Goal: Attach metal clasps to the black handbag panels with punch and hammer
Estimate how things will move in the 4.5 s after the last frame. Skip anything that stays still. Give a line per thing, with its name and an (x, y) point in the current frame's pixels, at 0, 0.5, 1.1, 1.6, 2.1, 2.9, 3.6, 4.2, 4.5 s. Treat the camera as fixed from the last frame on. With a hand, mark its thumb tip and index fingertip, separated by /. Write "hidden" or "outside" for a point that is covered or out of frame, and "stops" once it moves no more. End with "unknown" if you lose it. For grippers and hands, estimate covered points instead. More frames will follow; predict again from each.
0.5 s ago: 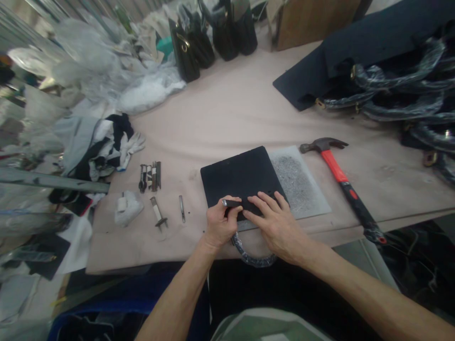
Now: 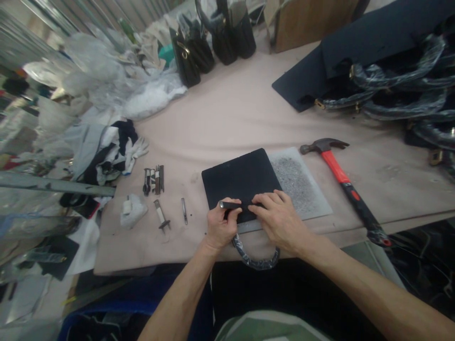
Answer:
red and black claw hammer: (340, 175) (340, 175) (340, 175) (340, 175) (340, 175) (323, 178) (295, 182) (275, 214) (322, 169)
flat dark metal punch: (229, 205) (228, 207) (231, 214) (230, 207) (232, 202) (233, 198) (237, 198) stops
right hand: (260, 214)/(247, 208) (245, 198)/(249, 196) (241, 197)/(246, 192) (246, 190)/(248, 190) (276, 180)/(275, 181) unknown

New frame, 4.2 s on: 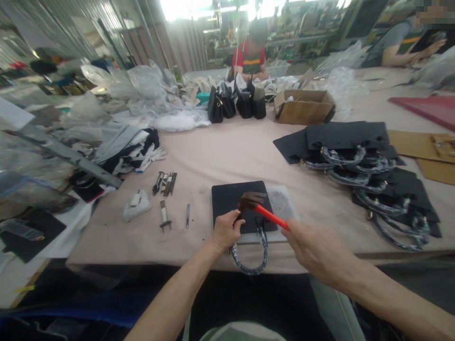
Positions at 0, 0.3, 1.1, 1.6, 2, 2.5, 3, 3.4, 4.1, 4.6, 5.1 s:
red and black claw hammer: (274, 219) (302, 203) (304, 210) stops
flat dark metal punch: (240, 214) (239, 213) (236, 218) (233, 216) (232, 214) (233, 214) (234, 214) (237, 213) (245, 213) (241, 206) (242, 204)
right hand: (294, 224)/(303, 236) (307, 212)/(312, 225) (250, 212)/(253, 211) (250, 212)/(253, 210) (246, 215)/(252, 209) (245, 214)/(248, 210) (246, 213)/(250, 211) (250, 213)/(250, 210) (301, 218)/(306, 215) (261, 230)/(253, 227) (255, 229)/(245, 224)

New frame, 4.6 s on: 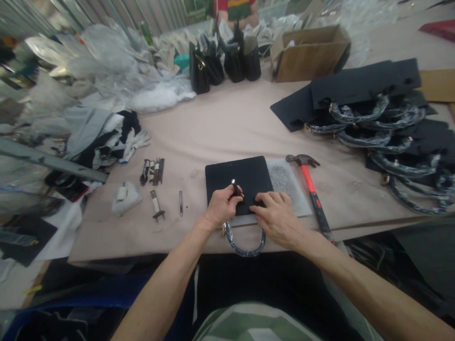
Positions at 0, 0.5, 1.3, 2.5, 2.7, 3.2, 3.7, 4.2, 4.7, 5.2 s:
red and black claw hammer: (311, 188) (311, 188) (311, 187) (295, 191) (290, 192) (316, 175) (325, 193) stops
flat dark metal punch: (236, 188) (236, 185) (238, 190) (242, 192) (242, 195) (242, 195) (187, 178) (186, 184) stops
thin silver punch: (181, 203) (181, 203) (181, 203) (181, 203) (181, 203) (181, 203) (181, 200) (182, 198) (197, 189) (231, 193)
left hand: (240, 197)/(243, 195) (239, 195)/(242, 194) (241, 198)/(244, 196) (243, 201)/(245, 200) (243, 202)/(245, 200) (246, 201)/(246, 199) (188, 183)/(187, 186) (187, 203)/(178, 207) (207, 194)/(202, 189) (235, 195)/(237, 195)
right hand: (260, 212)/(251, 208) (254, 211)/(243, 206) (307, 196)/(312, 189) unknown

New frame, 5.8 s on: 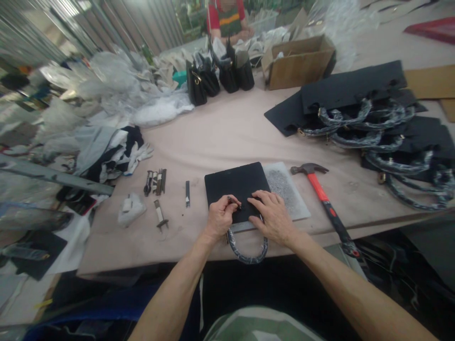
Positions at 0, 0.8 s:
right hand: (251, 216)/(248, 201) (309, 195)/(319, 198)

